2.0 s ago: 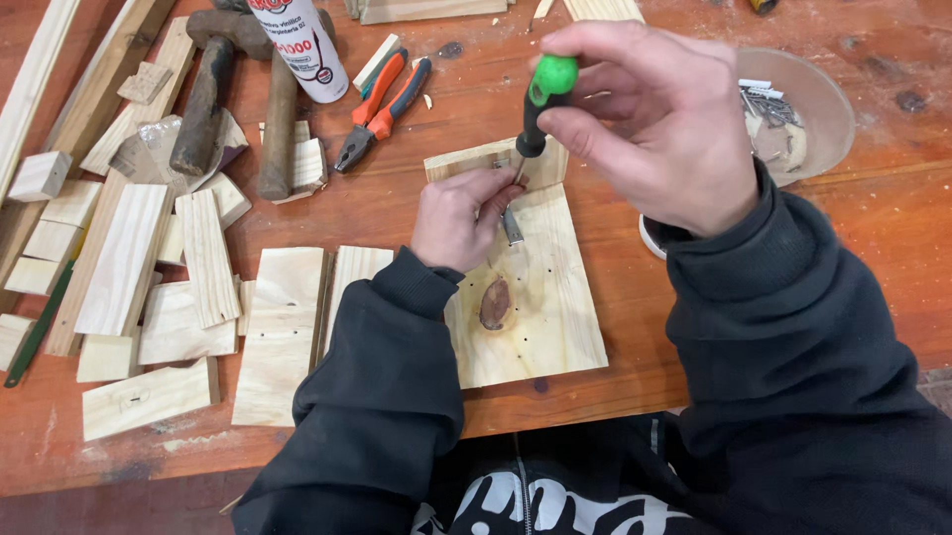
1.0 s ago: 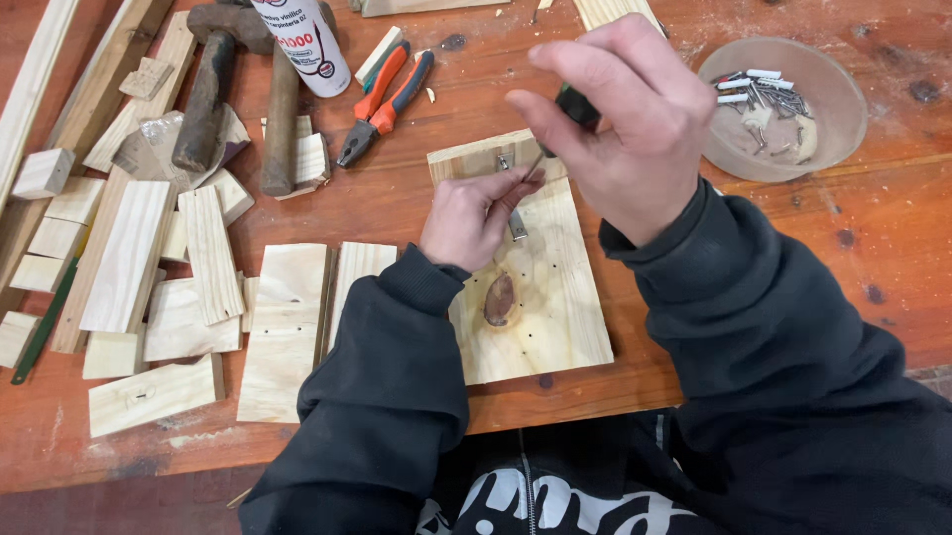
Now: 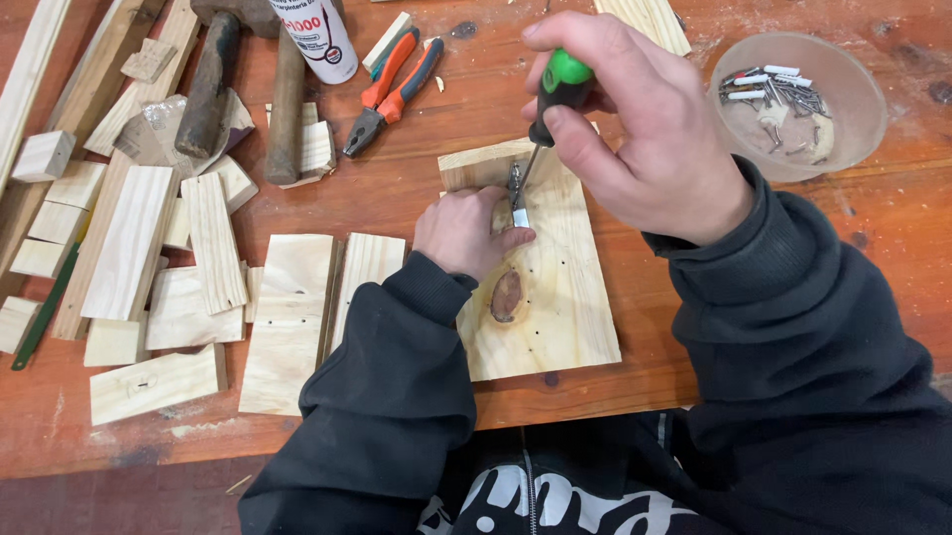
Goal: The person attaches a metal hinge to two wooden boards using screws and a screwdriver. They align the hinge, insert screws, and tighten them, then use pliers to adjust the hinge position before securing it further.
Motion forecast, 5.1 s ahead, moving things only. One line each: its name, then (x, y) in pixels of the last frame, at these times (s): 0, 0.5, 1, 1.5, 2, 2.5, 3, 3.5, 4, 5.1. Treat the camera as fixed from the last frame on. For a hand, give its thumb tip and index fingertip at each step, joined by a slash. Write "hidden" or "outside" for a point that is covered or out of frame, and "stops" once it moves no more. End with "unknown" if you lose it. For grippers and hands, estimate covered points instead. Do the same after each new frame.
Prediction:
green and black screwdriver: (547, 119) (587, 127) (707, 269) (644, 289) (637, 313) stops
small metal screw: hidden hidden hidden hidden hidden hidden hidden (624, 233) (522, 228) (516, 231)
left hand: (532, 232)/(503, 198) (531, 234)/(511, 205) (532, 238)/(519, 223) (626, 305)/(647, 270) (670, 305)/(682, 247) (683, 313)/(684, 239) (625, 270)/(628, 217) (545, 255)/(546, 230) (507, 253)/(509, 235) (505, 256)/(508, 242)
right hand: (559, 99)/(528, 41) (552, 164)/(595, 83) (703, 281)/(751, 316) (653, 301)/(675, 316) (724, 244)/(734, 235) (709, 234)/(710, 237) (706, 224)/(704, 221) (635, 234)/(635, 225) (533, 220)/(524, 222) (529, 222)/(519, 229)

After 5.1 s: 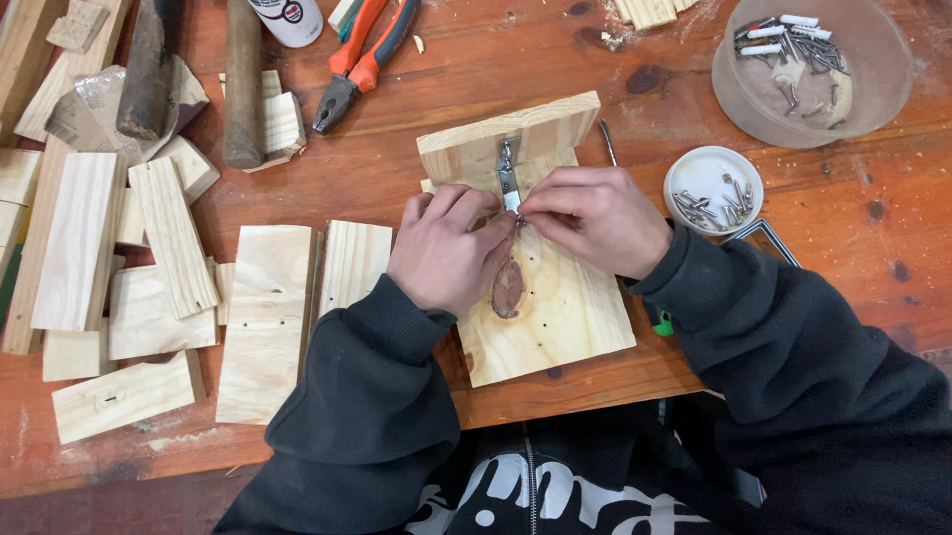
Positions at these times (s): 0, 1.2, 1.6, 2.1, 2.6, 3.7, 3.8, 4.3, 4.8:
green and black screwdriver: (654, 311) (654, 311) (654, 311) (654, 311) (654, 311) (654, 311) (654, 311) (642, 271) (648, 267)
left hand: (506, 243)/(508, 227) (502, 238)/(506, 223) (502, 238)/(504, 224) (504, 239)/(508, 219) (506, 236)/(508, 221) (510, 237)/(508, 214) (511, 238)/(509, 215) (632, 299)/(642, 270) (629, 285)/(634, 255)
right hand: (532, 207)/(522, 216) (528, 216)/(520, 221) (526, 207)/(517, 210) (526, 217)/(525, 212) (528, 216)/(526, 216) (569, 233)/(568, 221) (592, 259)/(590, 244) (663, 305)/(641, 293) (661, 303)/(648, 293)

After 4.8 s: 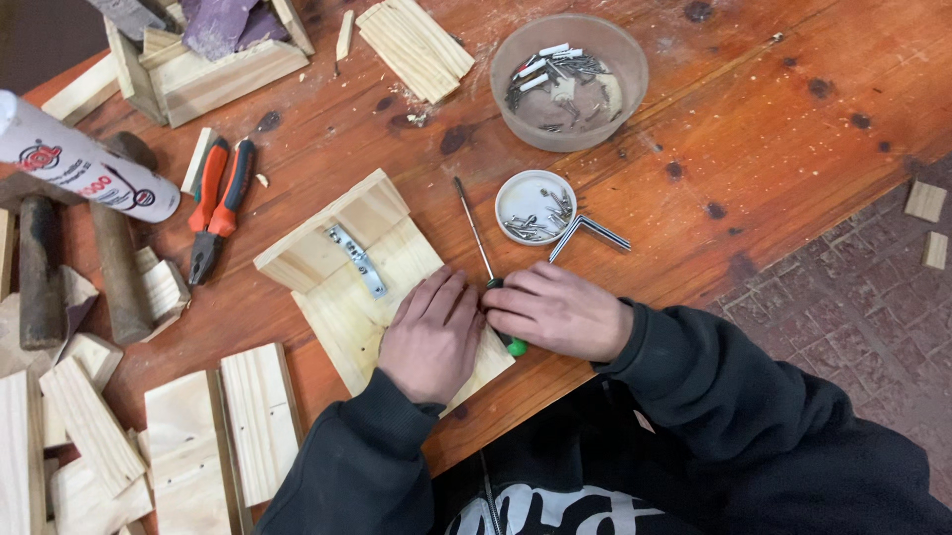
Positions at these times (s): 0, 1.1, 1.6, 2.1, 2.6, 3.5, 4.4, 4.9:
green and black screwdriver: (495, 291) (295, 184) (285, 194) (289, 189) (253, 213) (260, 242) (239, 251) (253, 252)
small metal screw: (378, 291) (376, 294) (376, 293) (376, 294) (374, 292) (369, 298) (356, 312) hidden
left hand: (481, 314)/(475, 287) (368, 308)/(367, 286) (374, 301)/(370, 289) (376, 300)/(370, 289) (376, 300)/(369, 289) (371, 301)/(368, 284) (360, 284)/(346, 264) (345, 280)/(295, 237)
right hand: (499, 322)/(490, 317) (282, 189)/(271, 95) (274, 198)/(268, 111) (278, 194)/(276, 102) (254, 202)/(240, 112) (257, 243)/(246, 174) (243, 252)/(220, 160) (243, 262)/(234, 189)

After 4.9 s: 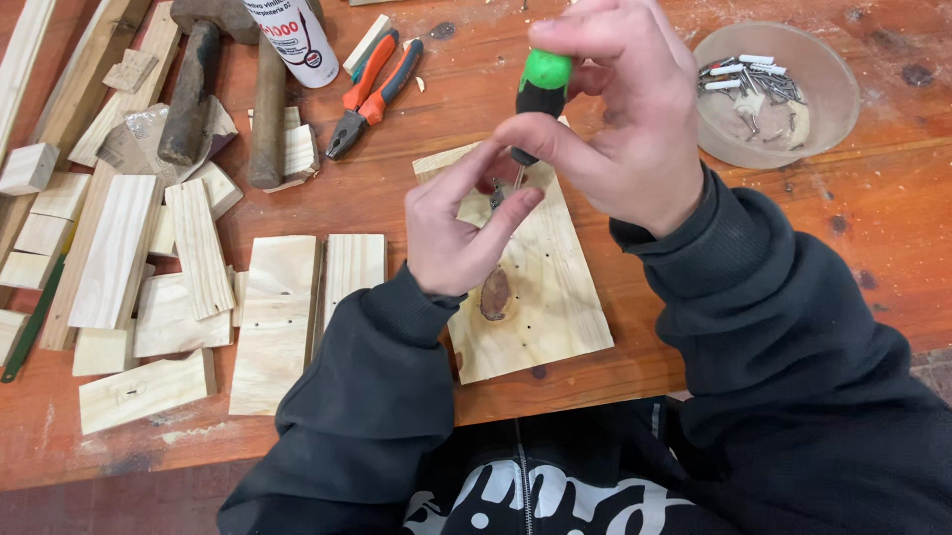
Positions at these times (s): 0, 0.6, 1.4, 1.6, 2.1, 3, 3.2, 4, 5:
green and black screwdriver: (535, 113) (530, 103) (528, 120) (533, 118) (521, 121) (533, 117) (520, 115) (545, 122) (523, 129)
left hand: (536, 190)/(509, 130) (539, 159)/(519, 134) (537, 166)/(532, 124) (532, 161)/(542, 147) (522, 161)/(537, 152) (528, 165)/(524, 154) (528, 167)/(522, 160) (534, 170)/(549, 145) (528, 172)/(538, 144)
right hand: (501, 124)/(547, 43) (503, 104)/(571, 29) (534, 109)/(503, 49) (506, 114)/(521, 54) (522, 109)/(496, 65) (489, 98)/(527, 67) (487, 116)/(535, 83) (512, 110)/(543, 37) (514, 123)/(504, 67)

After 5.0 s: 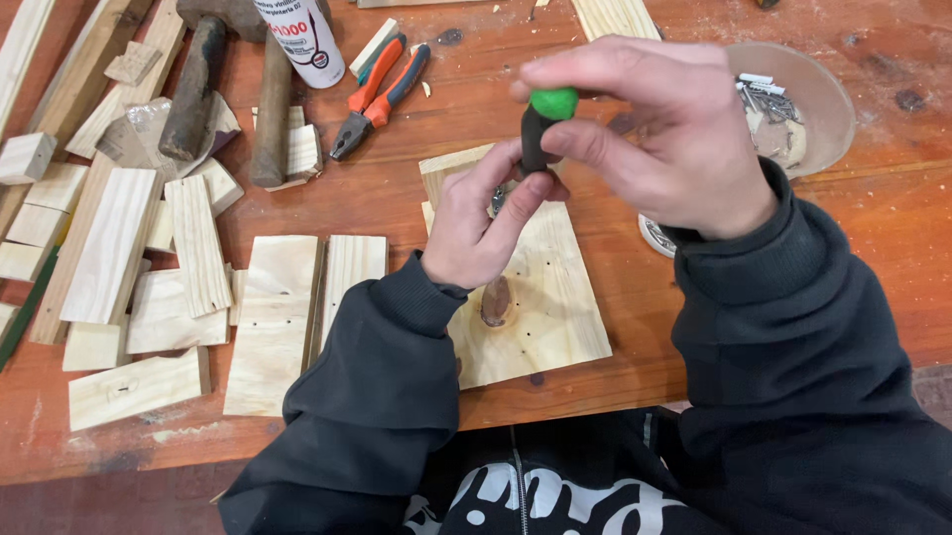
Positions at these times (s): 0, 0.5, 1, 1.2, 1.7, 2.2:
green and black screwdriver: (538, 140) (560, 131) (551, 123) (558, 130) (545, 128) (540, 148)
left hand: (540, 181)/(550, 155) (558, 187)/(544, 147) (541, 180)/(553, 147) (555, 185)/(548, 149) (544, 181)/(551, 159) (544, 181)/(535, 172)
right hand: (533, 134)/(526, 79) (543, 90)/(569, 63) (525, 105)/(548, 66) (532, 96)/(568, 78) (519, 132)/(517, 98) (522, 170)/(516, 70)

